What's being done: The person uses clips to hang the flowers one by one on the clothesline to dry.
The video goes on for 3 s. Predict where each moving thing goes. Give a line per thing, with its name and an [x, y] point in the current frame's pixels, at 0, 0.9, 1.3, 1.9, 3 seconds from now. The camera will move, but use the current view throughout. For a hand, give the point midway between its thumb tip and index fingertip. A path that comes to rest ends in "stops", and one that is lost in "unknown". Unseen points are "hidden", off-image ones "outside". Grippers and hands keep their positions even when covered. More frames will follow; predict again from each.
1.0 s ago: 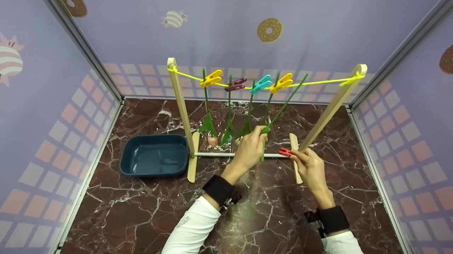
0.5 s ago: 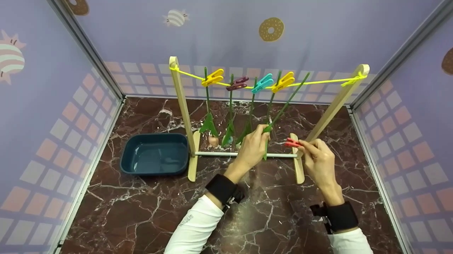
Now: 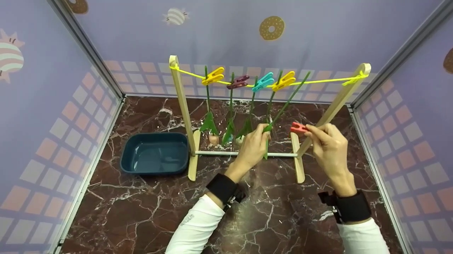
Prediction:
red clothespin: [299, 128] [317, 81] [315, 79] [307, 82] [303, 85]
right hand: [303, 126] [323, 77] [319, 74] [312, 75] [305, 79]

